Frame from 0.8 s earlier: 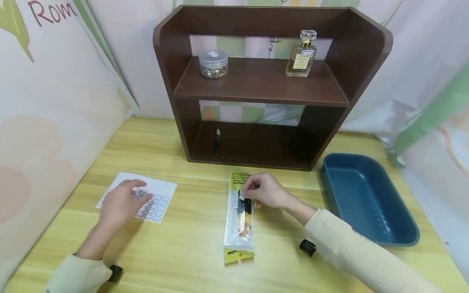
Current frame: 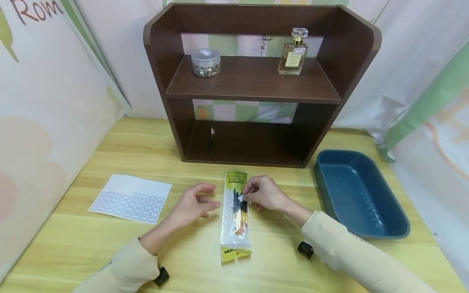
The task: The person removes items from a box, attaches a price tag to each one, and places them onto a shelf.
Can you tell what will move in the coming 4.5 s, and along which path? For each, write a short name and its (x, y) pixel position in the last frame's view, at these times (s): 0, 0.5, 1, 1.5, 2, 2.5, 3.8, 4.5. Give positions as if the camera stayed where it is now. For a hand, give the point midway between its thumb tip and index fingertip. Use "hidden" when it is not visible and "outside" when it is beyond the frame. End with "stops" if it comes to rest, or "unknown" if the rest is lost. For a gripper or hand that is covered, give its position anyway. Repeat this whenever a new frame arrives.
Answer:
yellow and clear pack of paintbrushes: (235, 215) (235, 215) (238, 216) (238, 215) (239, 215) (239, 216) (241, 207) (249, 194)
left hand: (227, 196) (234, 195) (237, 193) (237, 193) (237, 193) (238, 193) (243, 187) (252, 175)
right hand: (253, 197) (255, 199) (255, 199) (283, 174) (368, 92) (389, 31) (379, 26) (380, 26)

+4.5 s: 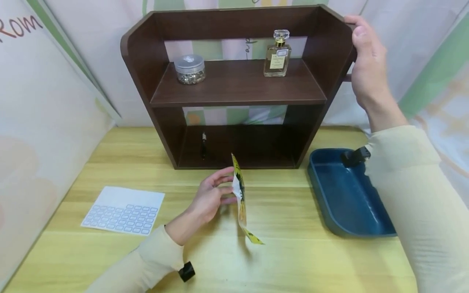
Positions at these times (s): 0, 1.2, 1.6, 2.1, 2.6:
yellow and clear pack of paintbrushes: (240, 199) (275, 154) (271, 152) (264, 151) (262, 153)
left hand: (244, 179) (279, 139) (274, 138) (265, 141) (260, 143)

